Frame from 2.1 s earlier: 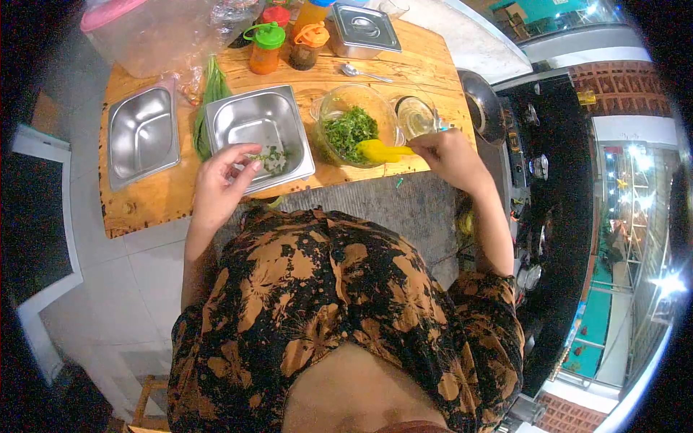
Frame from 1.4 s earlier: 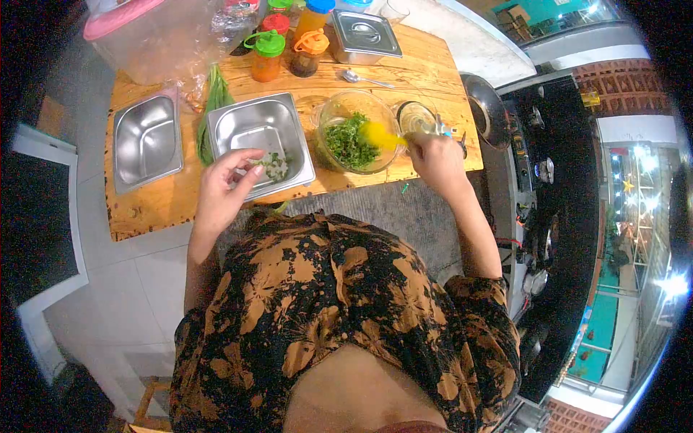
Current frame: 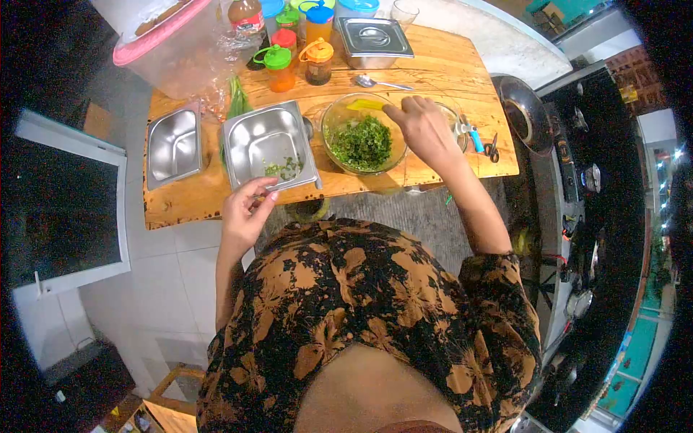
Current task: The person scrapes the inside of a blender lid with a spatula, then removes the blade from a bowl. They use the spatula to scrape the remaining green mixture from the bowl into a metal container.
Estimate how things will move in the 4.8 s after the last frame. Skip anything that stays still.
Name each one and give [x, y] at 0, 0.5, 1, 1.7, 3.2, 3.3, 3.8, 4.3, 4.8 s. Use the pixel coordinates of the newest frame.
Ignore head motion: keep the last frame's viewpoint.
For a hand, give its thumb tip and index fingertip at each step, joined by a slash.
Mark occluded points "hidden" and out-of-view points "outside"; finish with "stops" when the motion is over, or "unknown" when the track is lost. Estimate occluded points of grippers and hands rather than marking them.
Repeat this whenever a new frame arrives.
yellow spatula: [375, 105] [365, 110] [361, 121] [365, 130] [389, 163] [395, 163] [404, 128] [391, 135] [395, 116]
left hand: [274, 192]/[276, 180] [287, 199]/[287, 185] [303, 203]/[302, 189] [309, 203]/[306, 188] [300, 193]/[300, 179] [299, 192]/[299, 179] [291, 190]/[291, 176] [274, 181]/[276, 167] [258, 182]/[261, 169]
right hand: [401, 120]/[389, 111] [400, 116]/[390, 108] [396, 118]/[384, 113] [384, 126]/[383, 122] [420, 163]/[415, 157] [428, 162]/[423, 158] [438, 132]/[433, 126] [422, 144]/[418, 140] [415, 115]/[416, 115]

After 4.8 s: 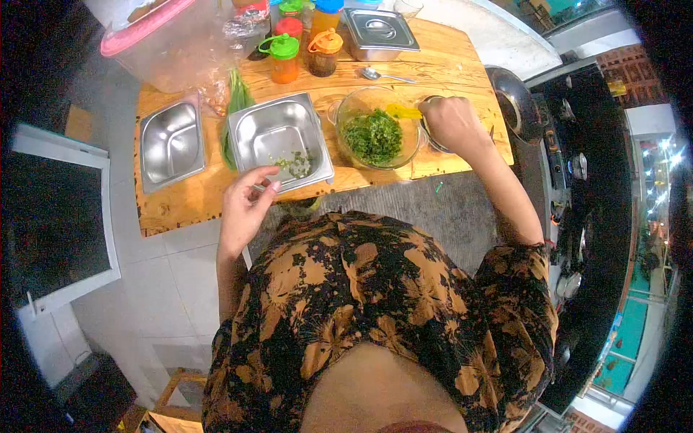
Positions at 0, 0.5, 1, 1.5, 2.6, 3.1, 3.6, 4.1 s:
yellow spatula: [412, 113] [423, 128] [410, 148] [407, 128] [398, 134] [394, 142] stops
left hand: [276, 181]/[277, 167] [266, 182]/[267, 168] [272, 175]/[274, 162] [278, 174]/[280, 162] [290, 188]/[289, 170] [289, 186]/[287, 172] [294, 187]/[290, 175] [294, 196]/[293, 180]
right hand: [432, 113]/[432, 112] [446, 124]/[448, 123] [439, 141]/[440, 141] [440, 124]/[437, 121] [425, 123]/[421, 122] [422, 135]/[415, 131] [432, 136]/[425, 132] [430, 138]/[421, 132]

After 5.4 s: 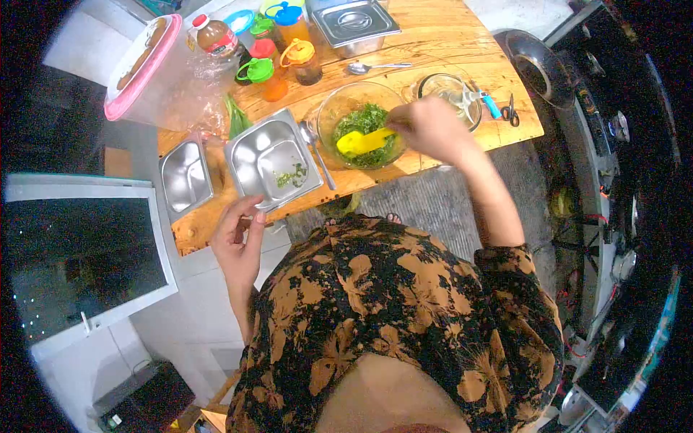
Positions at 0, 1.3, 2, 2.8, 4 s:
yellow spatula: [370, 140] [393, 153] [383, 148] [360, 140] [389, 109]
left hand: [261, 211]/[258, 196] [244, 213]/[242, 199] [247, 210]/[246, 194] [251, 208]/[249, 192] [343, 205]/[346, 171]
right hand: [398, 123]/[397, 121] [434, 135]/[429, 135] [423, 138]/[420, 132] [407, 141]/[392, 133] [398, 94]/[401, 96]

